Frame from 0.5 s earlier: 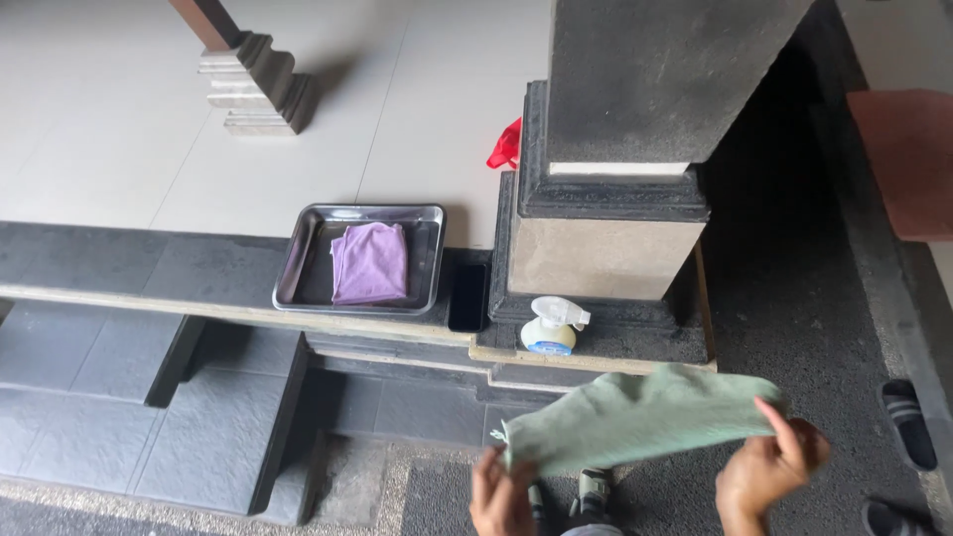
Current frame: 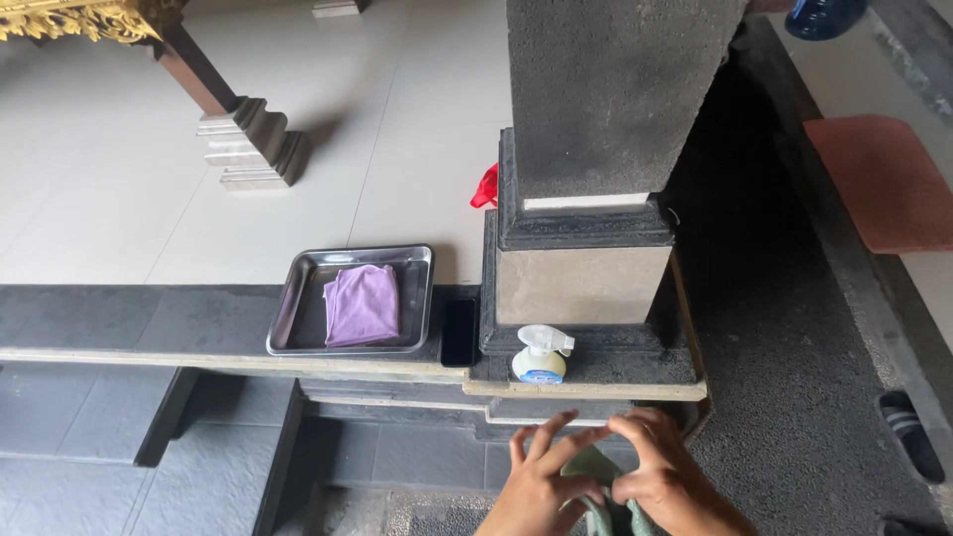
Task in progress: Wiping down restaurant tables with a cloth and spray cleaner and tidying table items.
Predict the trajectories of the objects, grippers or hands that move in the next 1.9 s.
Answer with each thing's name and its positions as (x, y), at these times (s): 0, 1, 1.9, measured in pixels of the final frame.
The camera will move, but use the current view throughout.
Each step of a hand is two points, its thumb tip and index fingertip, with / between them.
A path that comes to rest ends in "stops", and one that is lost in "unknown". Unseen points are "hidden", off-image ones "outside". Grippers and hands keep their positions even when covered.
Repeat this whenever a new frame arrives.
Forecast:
light green cloth: (603, 484) (577, 415) (547, 364)
left hand: (588, 501)/(593, 492) (531, 376)/(533, 362) (551, 381)/(547, 343)
right hand: (619, 489)/(629, 500) (640, 398)/(650, 397) outside/(803, 522)

